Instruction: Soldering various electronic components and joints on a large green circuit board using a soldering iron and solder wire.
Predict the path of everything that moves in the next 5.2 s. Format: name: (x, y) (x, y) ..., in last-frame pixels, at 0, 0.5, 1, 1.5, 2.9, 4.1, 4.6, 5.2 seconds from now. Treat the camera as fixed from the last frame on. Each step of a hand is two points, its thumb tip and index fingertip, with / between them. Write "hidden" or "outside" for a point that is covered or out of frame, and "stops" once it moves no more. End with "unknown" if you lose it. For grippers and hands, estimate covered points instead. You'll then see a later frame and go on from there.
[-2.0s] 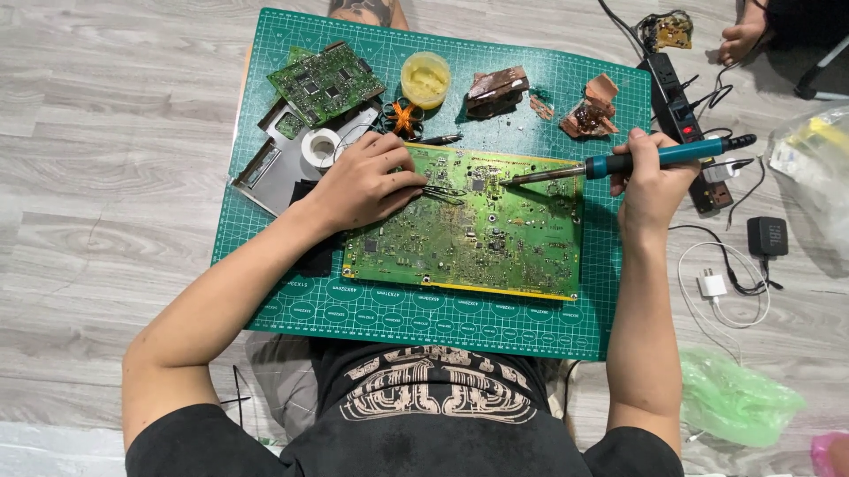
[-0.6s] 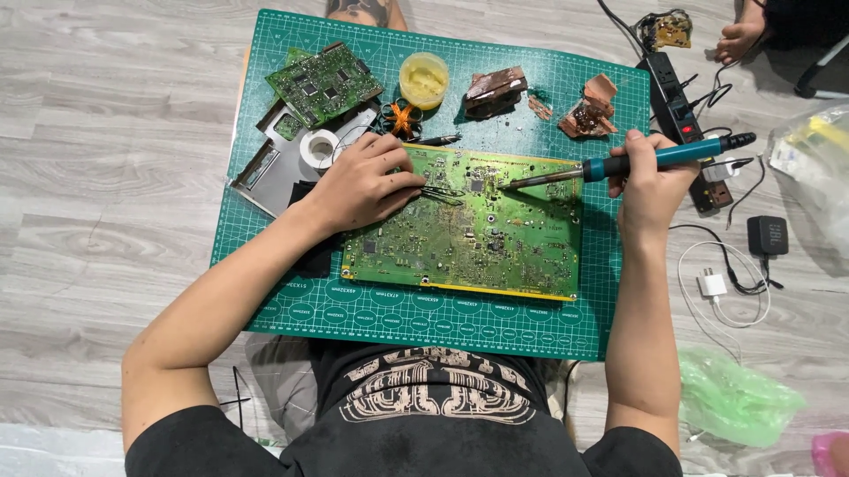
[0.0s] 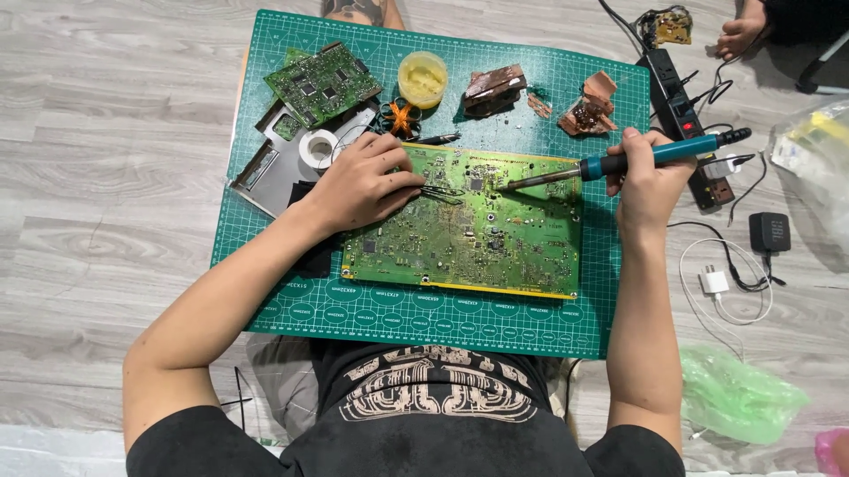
right hand: (631, 131)/(622, 151) (630, 131)/(624, 150) (631, 131)/(622, 151) (632, 131)/(623, 152) (630, 131)/(624, 150) (640, 123)/(626, 147) (645, 119)/(630, 145) (650, 119)/(633, 145)

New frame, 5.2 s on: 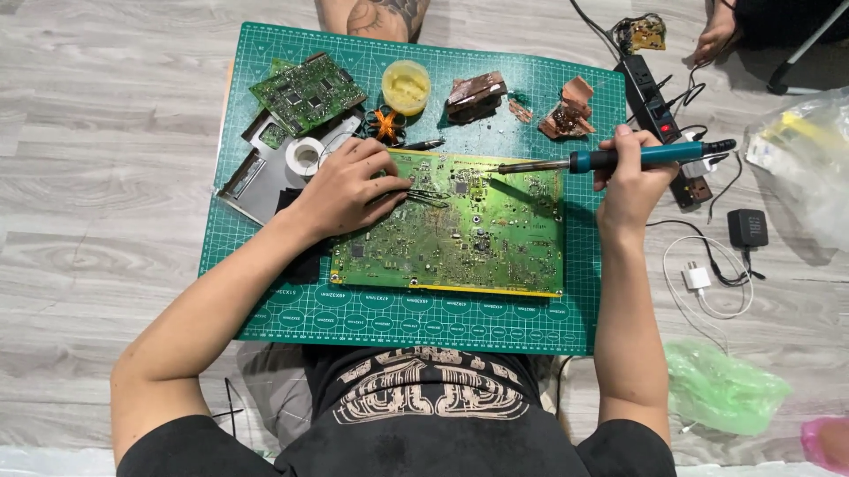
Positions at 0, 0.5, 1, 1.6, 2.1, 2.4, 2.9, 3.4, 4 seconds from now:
teal-handled soldering iron: (605, 159) (608, 163) (605, 160) (608, 159) (635, 160) stops
right hand: (624, 124)/(610, 150) (629, 129)/(618, 154) (625, 126)/(612, 152) (628, 128)/(614, 151) (660, 130)/(647, 141) (650, 130)/(635, 147) (652, 130)/(636, 143) stops

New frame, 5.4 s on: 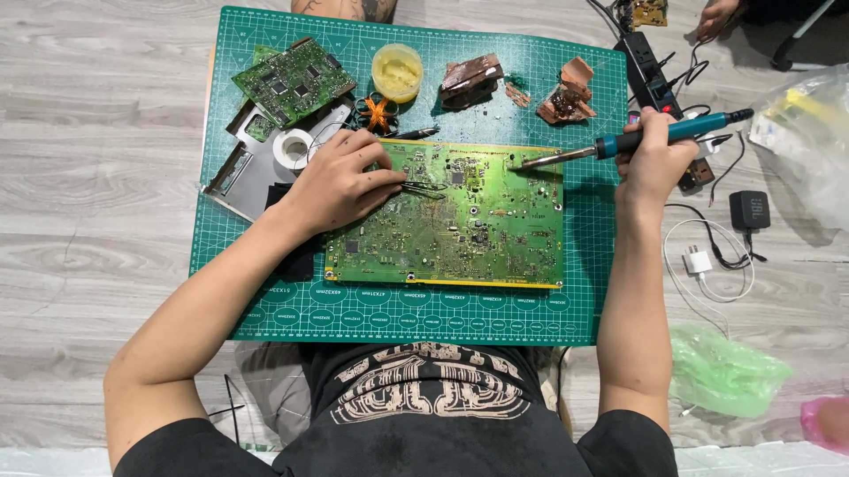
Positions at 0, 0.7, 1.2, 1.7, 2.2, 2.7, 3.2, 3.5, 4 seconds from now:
teal-handled soldering iron: (629, 140) (623, 140) (627, 138) (630, 123) (626, 127) (593, 142) (589, 143) (593, 143) (598, 142)
thin metal tweezers: (409, 186) (407, 187) (408, 185) (411, 180) (395, 185) (392, 173) (401, 171) (399, 175) (403, 180)
left hand: (396, 185)/(403, 178) (401, 181)/(397, 180) (403, 180)/(398, 177) (401, 174)/(400, 174) (391, 176)/(385, 177) (388, 163)/(383, 162) (396, 168)/(392, 164) (396, 171)/(390, 167) (397, 177)/(394, 171)
right hand: (652, 110)/(637, 126) (643, 111)/(628, 128) (646, 110)/(633, 127) (654, 89)/(635, 110) (649, 97)/(628, 116) (608, 110)/(597, 133) (604, 110)/(593, 136) (609, 108)/(596, 134) (615, 108)/(602, 131)

